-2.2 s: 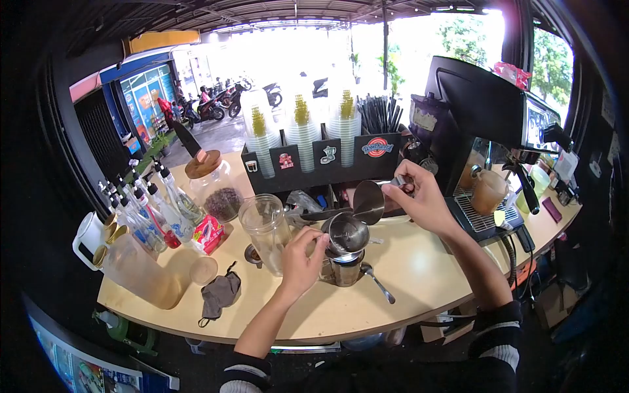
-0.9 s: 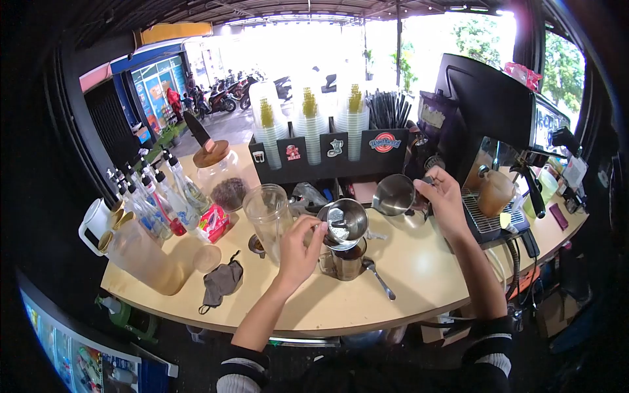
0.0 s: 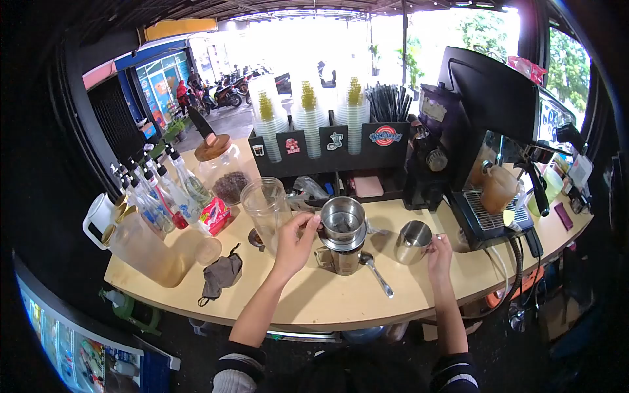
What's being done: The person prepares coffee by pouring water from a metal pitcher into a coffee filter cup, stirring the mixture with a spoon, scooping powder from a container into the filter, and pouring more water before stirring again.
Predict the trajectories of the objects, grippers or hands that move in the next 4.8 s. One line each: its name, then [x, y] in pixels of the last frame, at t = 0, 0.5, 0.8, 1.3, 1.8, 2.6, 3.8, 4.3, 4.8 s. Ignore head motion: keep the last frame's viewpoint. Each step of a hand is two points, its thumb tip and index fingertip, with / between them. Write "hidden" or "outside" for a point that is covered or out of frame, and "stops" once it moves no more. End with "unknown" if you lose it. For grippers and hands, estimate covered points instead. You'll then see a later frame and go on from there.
clear powder jar: [266, 211] [266, 211] [266, 211] [278, 213] [278, 229] [284, 231] [286, 242] [285, 241] [282, 232]
left hand: [316, 218]/[320, 223] [321, 223]/[321, 228] [288, 237]/[268, 214] [291, 250]/[259, 220] [278, 257]/[252, 221] [275, 258]/[250, 219] stops
right hand: [433, 234]/[437, 243] [435, 234]/[434, 243] [436, 236]/[435, 239] [389, 219]/[401, 203] [271, 236]/[266, 230] [277, 246]/[271, 238] [275, 255]/[271, 241] [274, 256]/[271, 245] [280, 242]/[275, 237]

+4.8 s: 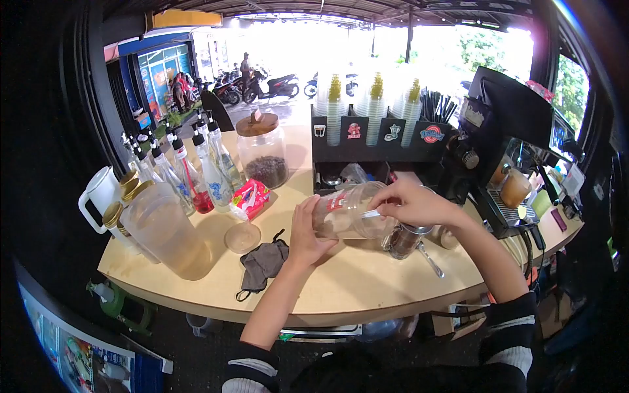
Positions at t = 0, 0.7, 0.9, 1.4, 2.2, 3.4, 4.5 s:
clear powder jar: [353, 212] [342, 201] [338, 199] [332, 201] hidden [332, 200] [335, 199]
white plastic spoon: [371, 213] [441, 180] [457, 190] [454, 193] [446, 190] [450, 192] [442, 204]
left hand: [336, 239]/[320, 197] [355, 238]/[325, 205] [356, 238]/[325, 210] [355, 236]/[321, 211] unknown
right hand: [383, 213]/[371, 209] [463, 188]/[453, 184] [471, 199]/[464, 192] [469, 204]/[463, 193] [461, 203]/[456, 190] [464, 207]/[458, 193] [461, 221]/[453, 205]

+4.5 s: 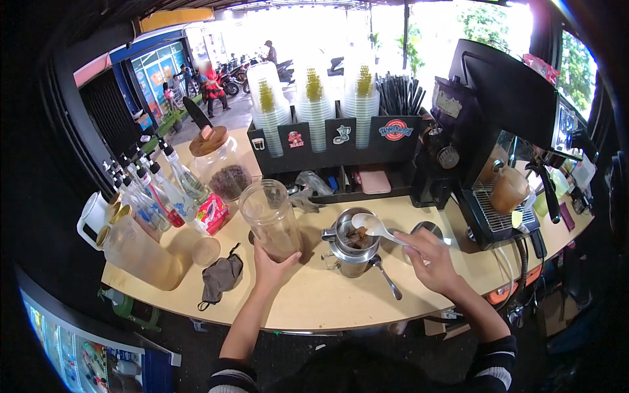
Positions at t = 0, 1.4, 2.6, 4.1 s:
steel pitcher: [424, 239] [424, 239] [422, 243] [375, 198]
white plastic spoon: [382, 231] [257, 201] hidden hidden
left hand: [299, 255]/[265, 227] [292, 261]/[265, 228] [326, 260]/[326, 257] [342, 264]/[328, 229]
right hand: [409, 250]/[396, 234] [295, 195]/[282, 193] [444, 240]/[441, 247] [395, 176]/[410, 180]

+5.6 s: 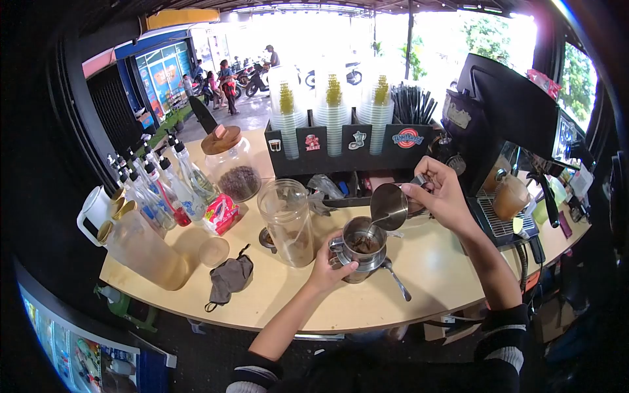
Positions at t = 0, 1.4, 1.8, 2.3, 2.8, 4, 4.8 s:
steel pitcher: [393, 206] [415, 199] [426, 236] [439, 237] stops
metal coffee filter cup: [363, 244] [361, 243] [361, 242] [361, 242] [361, 242] [364, 230] [361, 234]
metal spoon: [397, 280] [397, 280] [397, 280] [397, 280] hidden [376, 238] [368, 238]
left hand: [357, 265]/[343, 229] [357, 265]/[343, 231] [357, 264]/[345, 230] [358, 264]/[345, 228] [357, 265]/[343, 230] [377, 256]/[360, 207] [360, 261]/[367, 212]
right hand: [403, 188]/[419, 183] [426, 181]/[440, 182] [442, 225]/[446, 231] [424, 262]/[430, 259] [427, 256]/[427, 254] [393, 234]/[388, 224] [389, 249]/[383, 241]

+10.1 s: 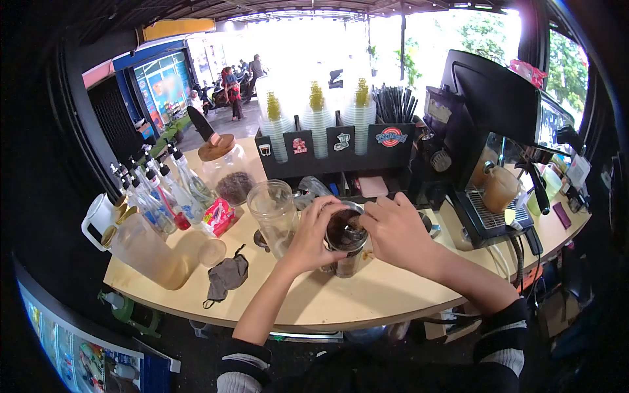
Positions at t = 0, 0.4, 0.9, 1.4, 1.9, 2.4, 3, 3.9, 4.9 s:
left hand: [344, 254]/[345, 208] [344, 256]/[342, 207] [343, 251]/[345, 207] [343, 251]/[344, 206] [344, 251]/[345, 207] [345, 253]/[346, 208] [349, 242]/[335, 200] [353, 247]/[350, 205] [360, 246]/[339, 210]
right hand: [374, 234]/[369, 226] [363, 240]/[359, 232] [373, 234]/[369, 229] [368, 238]/[362, 232] [368, 236]/[360, 224] [368, 237]/[360, 228] [379, 230]/[371, 222] stops

